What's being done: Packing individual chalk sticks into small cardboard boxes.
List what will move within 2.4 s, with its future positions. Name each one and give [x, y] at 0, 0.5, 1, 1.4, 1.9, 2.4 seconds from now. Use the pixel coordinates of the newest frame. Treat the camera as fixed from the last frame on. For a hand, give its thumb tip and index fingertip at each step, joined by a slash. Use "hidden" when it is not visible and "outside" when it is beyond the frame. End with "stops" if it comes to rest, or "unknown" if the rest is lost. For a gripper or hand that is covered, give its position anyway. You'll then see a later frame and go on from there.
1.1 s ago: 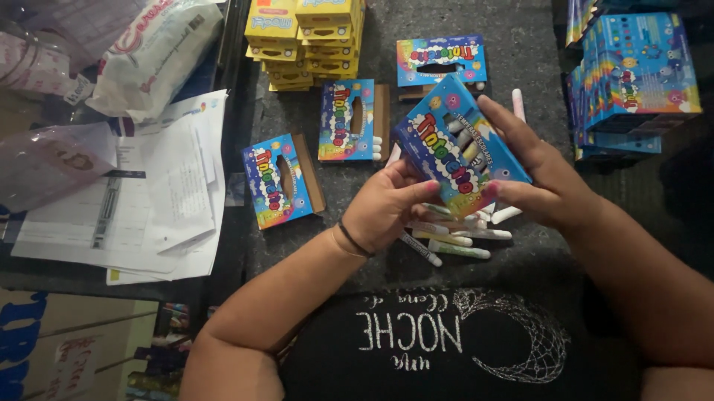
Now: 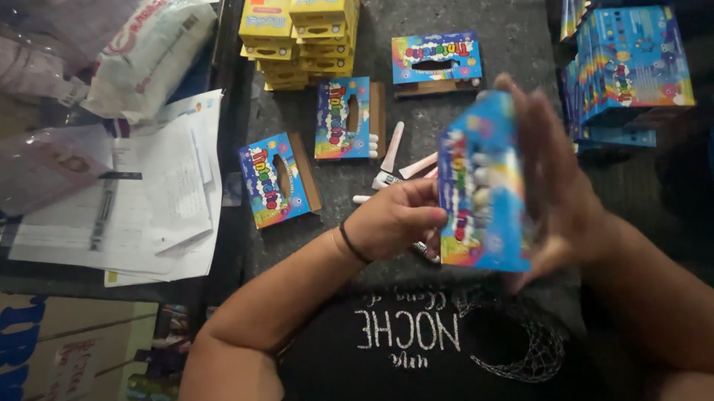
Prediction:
blue Tintoretto cardboard box: [482, 184] [473, 180] [510, 168] [445, 165] [426, 145] [429, 153]
bunch of pastel sticks: [482, 187] [481, 184] [441, 161] hidden hidden hidden
left hand: [444, 219]/[461, 207] [438, 203]/[459, 177] [433, 181]/[440, 195] [425, 186]/[440, 157] [416, 167]/[416, 136] [423, 174]/[422, 146]
right hand: [518, 294]/[540, 91] [482, 276]/[521, 102] [502, 272]/[573, 85] [460, 257]/[472, 118] [473, 159]/[469, 144] [471, 171]/[472, 147]

